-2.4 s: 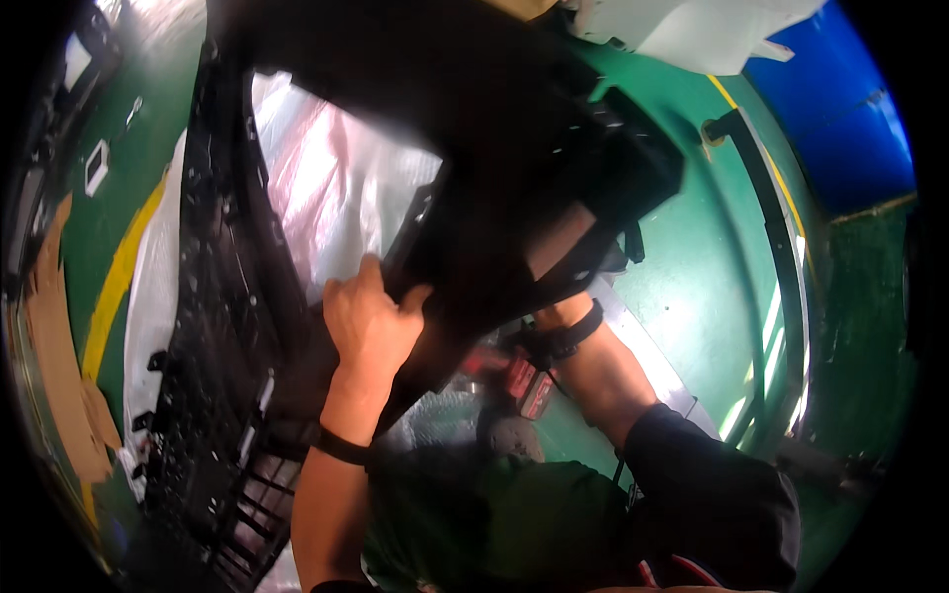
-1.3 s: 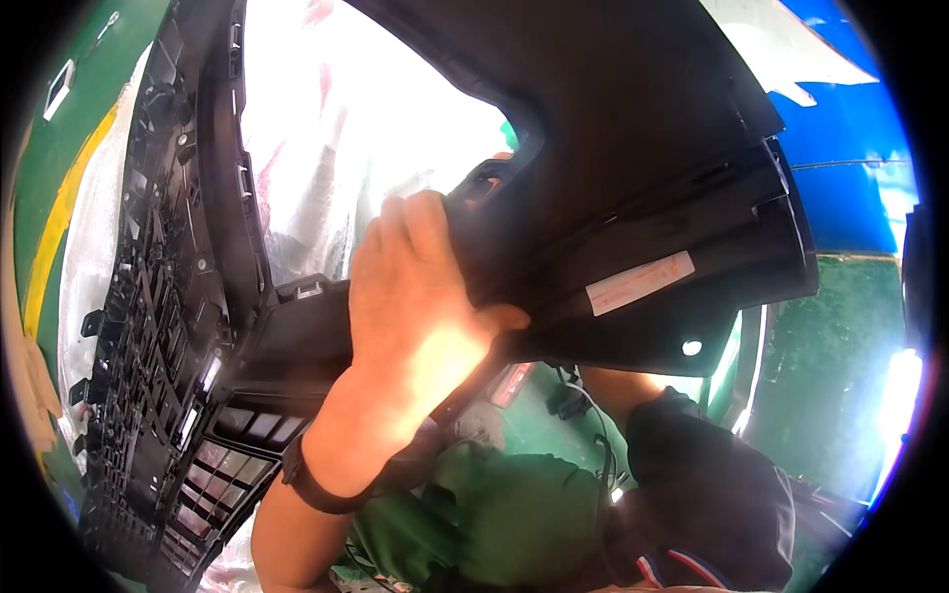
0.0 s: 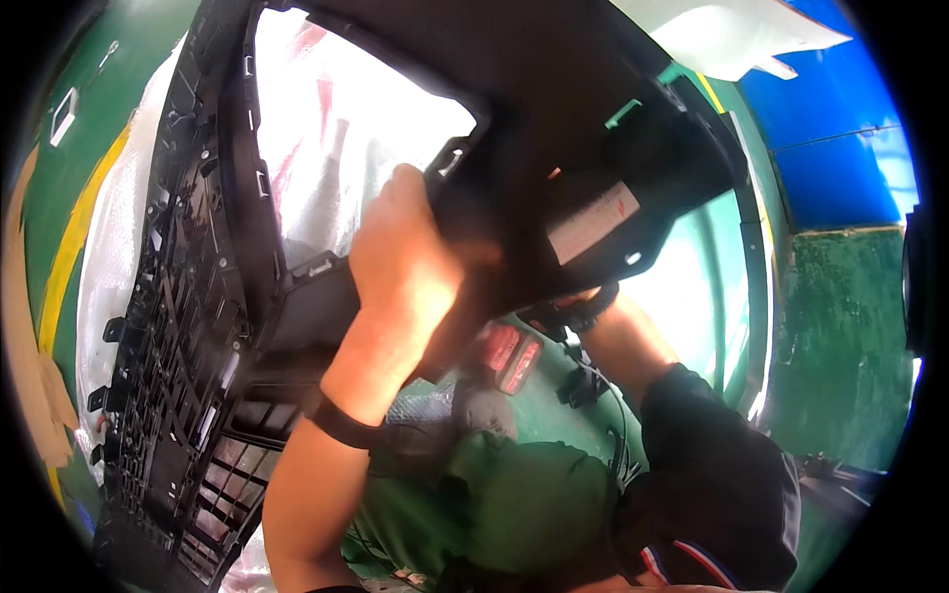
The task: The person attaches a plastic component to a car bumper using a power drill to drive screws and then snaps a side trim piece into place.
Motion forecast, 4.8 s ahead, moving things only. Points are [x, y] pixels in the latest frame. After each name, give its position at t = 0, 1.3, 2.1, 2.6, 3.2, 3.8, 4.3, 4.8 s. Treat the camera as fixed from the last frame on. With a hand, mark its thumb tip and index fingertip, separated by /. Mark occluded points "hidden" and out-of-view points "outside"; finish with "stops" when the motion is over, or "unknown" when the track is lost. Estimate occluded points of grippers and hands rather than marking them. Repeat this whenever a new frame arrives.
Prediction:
black car bumper with grille: [304, 326] [309, 204] [274, 193] [228, 243] [260, 262] [390, 314] [405, 281] [426, 68]
left hand: [485, 251]/[419, 202] [565, 138]/[616, 68] [570, 136]/[613, 52] [539, 88]/[601, 34] [548, 156]/[582, 74] [549, 132]/[582, 68] [548, 153]/[578, 92] [561, 139]/[580, 107]
right hand: [573, 173]/[531, 157] [607, 164]/[610, 96] [613, 142]/[611, 82] [625, 120]/[618, 62] [622, 138]/[638, 134] [606, 167]/[610, 112] [616, 214]/[603, 115] [598, 228]/[596, 130]

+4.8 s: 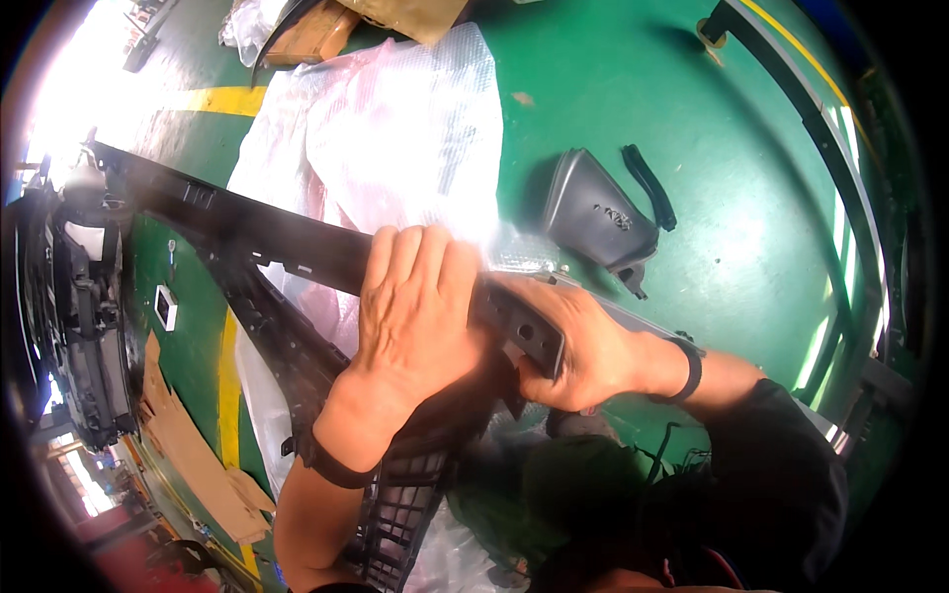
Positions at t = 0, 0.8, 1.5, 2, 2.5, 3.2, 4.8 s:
black car bumper with grille: [326, 388] [313, 369] [316, 350] [303, 356] [307, 393] [318, 391] [392, 431]
left hand: [470, 297]/[461, 275] [408, 272]/[420, 260] [412, 270]/[423, 265] [415, 261]/[424, 259] [429, 196]/[410, 237] [432, 208]/[422, 253] [472, 377]/[463, 370]
right hand: [526, 363]/[488, 282] [530, 374]/[496, 283] [509, 388]/[498, 284] [519, 367]/[477, 283] [527, 363]/[494, 279] [493, 350]/[490, 306] [493, 321]/[477, 332]

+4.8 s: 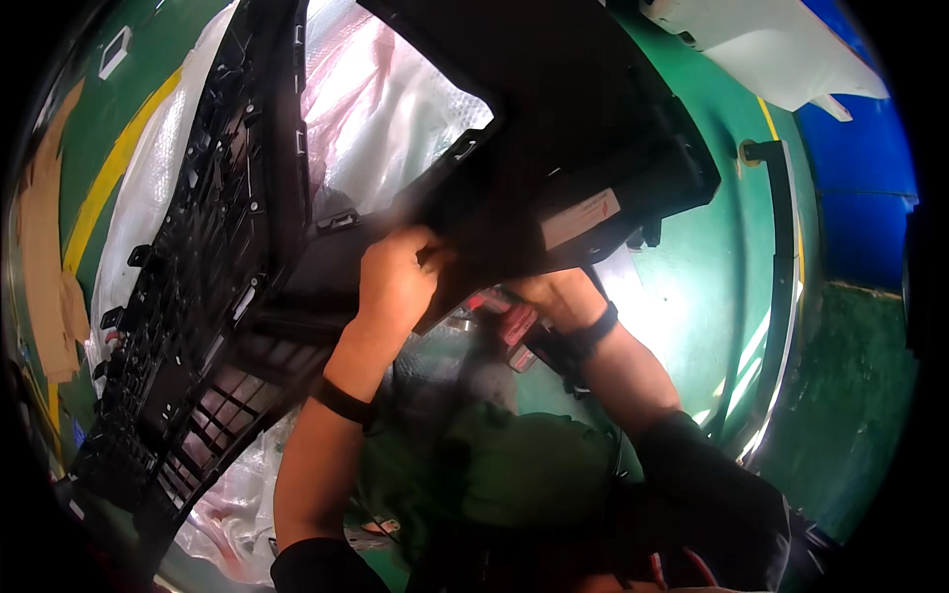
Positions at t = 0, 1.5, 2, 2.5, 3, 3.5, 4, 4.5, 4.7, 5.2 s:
black car bumper with grille: [304, 274] [302, 235] [437, 163] [427, 112] [436, 138] [474, 202] [285, 246] [299, 274] stops
left hand: [442, 254]/[436, 240] [372, 272]/[370, 268] [646, 215]/[604, 5] [666, 186]/[600, 39] [691, 166]/[596, 41] [640, 114]/[651, 51] [306, 289]/[306, 259] [379, 369]/[362, 338] [379, 378]/[359, 345] [461, 393]/[444, 361]
right hand: [518, 199]/[490, 202] [634, 193]/[591, 114] [556, 234]/[564, 122] [505, 261]/[487, 131] [493, 259]/[491, 144] [595, 263]/[566, 235] [623, 209]/[628, 193] [620, 203]/[624, 197] [638, 198]/[641, 200] [588, 279]/[579, 268]

